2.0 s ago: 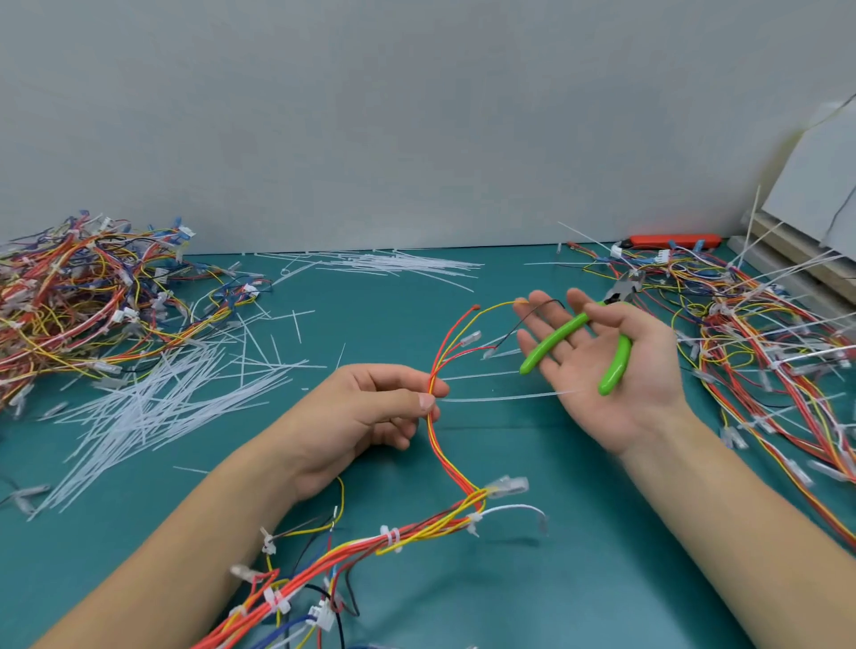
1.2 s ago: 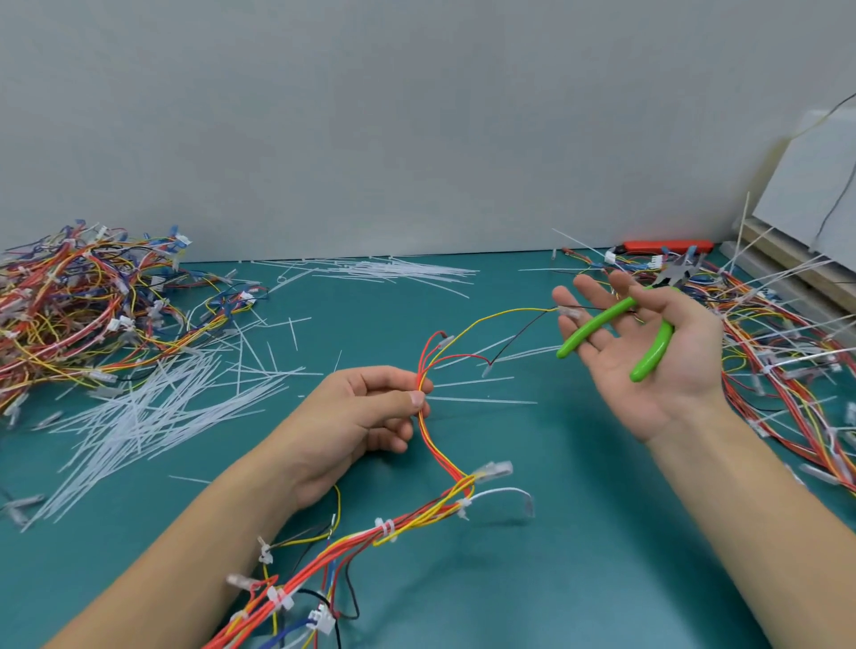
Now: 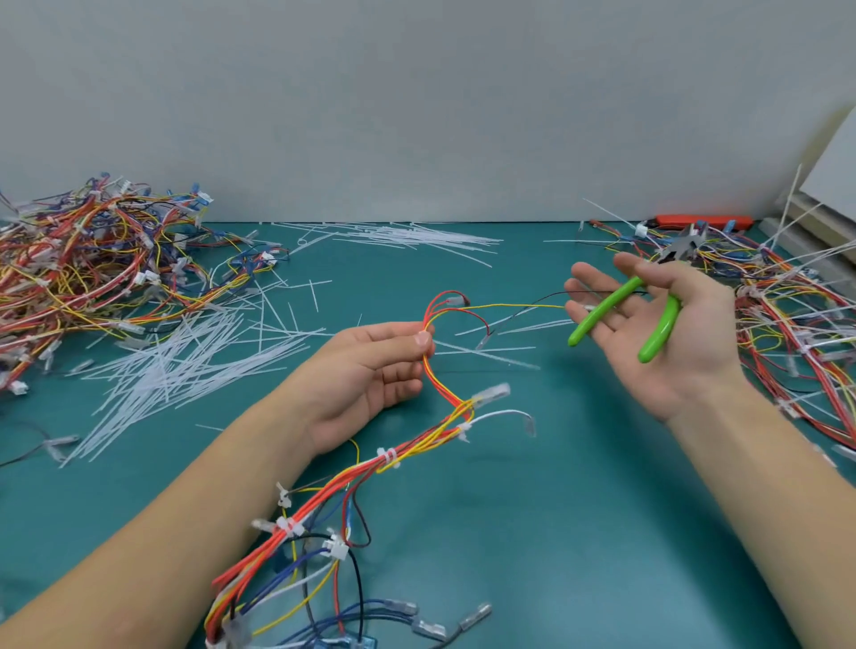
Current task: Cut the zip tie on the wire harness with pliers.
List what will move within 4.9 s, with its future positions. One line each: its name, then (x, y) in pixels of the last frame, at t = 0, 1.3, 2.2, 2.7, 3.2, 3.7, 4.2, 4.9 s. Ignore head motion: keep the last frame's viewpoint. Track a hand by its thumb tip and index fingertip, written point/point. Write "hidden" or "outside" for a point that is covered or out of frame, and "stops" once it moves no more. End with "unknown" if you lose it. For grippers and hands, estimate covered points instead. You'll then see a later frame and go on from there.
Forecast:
green-handled cutting pliers: (649, 288) (529, 358) (578, 324) (527, 374) (551, 346) (578, 326) (560, 347) (558, 345)
multicolored wire harness: (374, 464) (467, 407) (494, 424) (494, 432) (493, 431) (498, 424) stops
left hand: (430, 343)/(437, 338) (340, 272)/(339, 273) (336, 285)/(337, 284) (373, 306)/(378, 307) (394, 319)/(392, 331) (436, 374)/(439, 370) (430, 395)/(441, 386) (364, 313)/(420, 310)
right hand: (632, 272)/(613, 260) (511, 362)/(478, 379) (550, 316)/(528, 323) (498, 372)/(478, 387) (521, 358)/(498, 358) (556, 333)/(521, 335) (532, 349)/(509, 351) (529, 348)/(508, 347)

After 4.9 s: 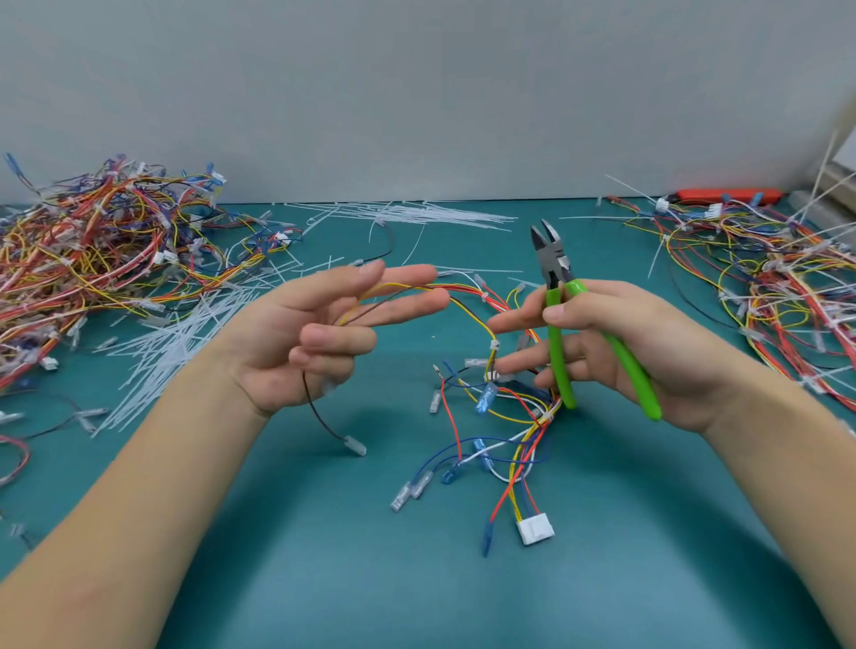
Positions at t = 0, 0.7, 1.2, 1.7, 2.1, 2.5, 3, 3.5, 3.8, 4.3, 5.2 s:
green-handled cutting pliers: (575, 318) (564, 325) (561, 331) (532, 388) (513, 432) (496, 441) (548, 322) (577, 302) (550, 291) (498, 321) (495, 321)
multicolored wire harness: (511, 391) (489, 391) (488, 394) (468, 390) (485, 383) (479, 378) (483, 404) (497, 400) (503, 400) (521, 450) (524, 461)
left hand: (380, 284)/(435, 283) (378, 315)/(407, 314) (390, 327)/(415, 331) (374, 310)/(383, 313) (380, 268)/(382, 284) (374, 252)/(365, 244) (340, 249)/(345, 239) (348, 251)/(341, 236) (370, 252)/(371, 238) (431, 286)/(434, 267) (440, 301)/(452, 280)
right hand: (545, 321)/(523, 321) (542, 321)/(497, 321) (536, 328)/(489, 332) (500, 402)/(467, 415) (474, 452)/(445, 456) (451, 460)/(438, 465) (524, 276)/(461, 308) (568, 291)/(509, 297) (526, 326)/(511, 297) (487, 364)/(483, 311) (489, 349)/(482, 304)

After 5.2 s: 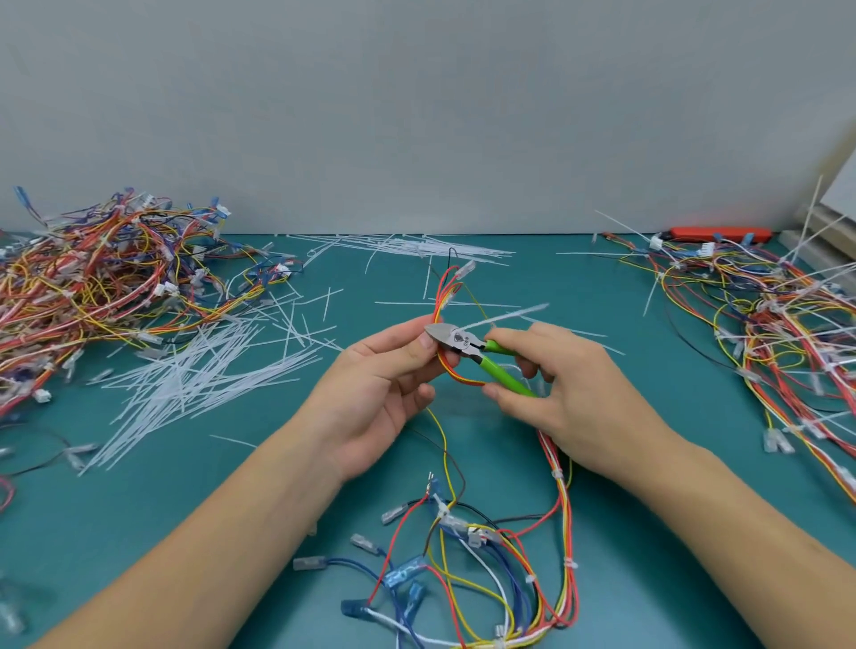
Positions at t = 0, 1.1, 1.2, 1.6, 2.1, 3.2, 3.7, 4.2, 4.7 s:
multicolored wire harness: (522, 508) (520, 518) (520, 519) (518, 525) (516, 518) (513, 520) (512, 530) (511, 528) (507, 522)
left hand: (437, 341)/(449, 319) (445, 341)/(465, 347) (447, 342)/(465, 349) (446, 343)/(464, 346) (440, 345)/(458, 343) (440, 343)/(457, 341) (449, 347)/(458, 334) (469, 355)/(453, 332) (461, 352)/(453, 336)
right hand: (486, 388)/(479, 342) (477, 399)/(481, 349) (476, 401)/(479, 350) (480, 404)/(480, 344) (482, 391)/(483, 357) (475, 381)/(474, 342) (475, 365)/(493, 360) (480, 360)/(500, 360) (477, 367)/(493, 357)

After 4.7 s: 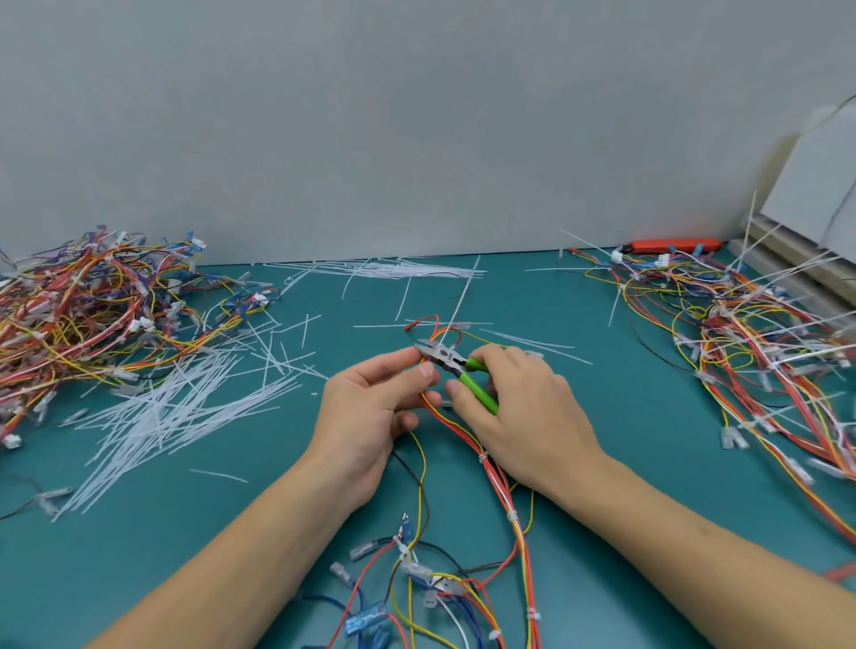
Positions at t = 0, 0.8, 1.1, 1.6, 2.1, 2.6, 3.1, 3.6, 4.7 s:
right hand: (451, 385)/(468, 374) (457, 381)/(466, 377) (458, 380)/(483, 389) (455, 381)/(466, 371) (455, 381)/(485, 395) (458, 378)/(485, 396) (457, 380)/(471, 379) (458, 379)/(496, 400) (456, 380)/(487, 396)

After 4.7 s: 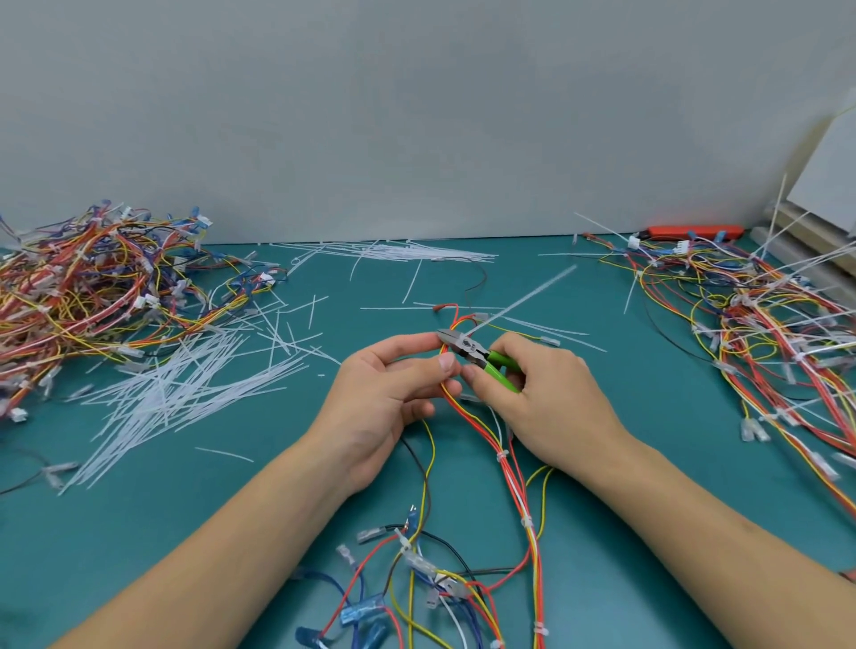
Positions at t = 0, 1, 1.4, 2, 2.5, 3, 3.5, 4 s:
right hand: (468, 364)/(499, 381) (468, 365)/(490, 374) (474, 365)/(494, 375) (473, 365)/(481, 370) (472, 366)/(490, 367) (476, 381)/(490, 337) (486, 368)/(513, 379) (484, 371)/(497, 355)

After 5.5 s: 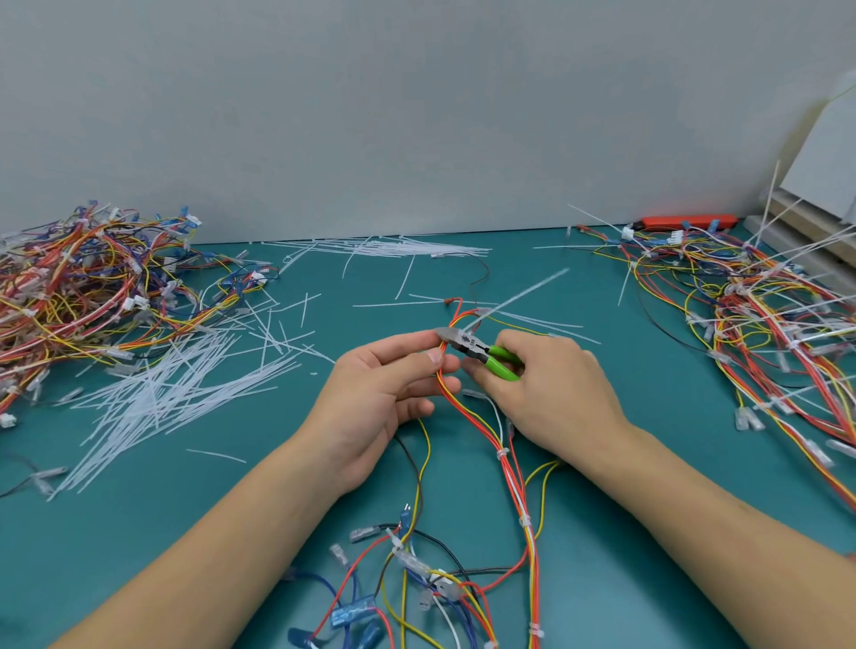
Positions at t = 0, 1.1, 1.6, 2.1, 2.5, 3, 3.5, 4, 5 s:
left hand: (440, 355)/(445, 341) (440, 357)/(445, 341) (449, 370)/(446, 338) stops
right hand: (466, 353)/(517, 377) (469, 361)/(494, 372) (473, 360)/(496, 371) (481, 364)/(495, 370) (481, 358)/(510, 376) (490, 366)/(492, 361) (486, 356)/(510, 374) (494, 365)/(487, 351) (495, 365)/(518, 380)

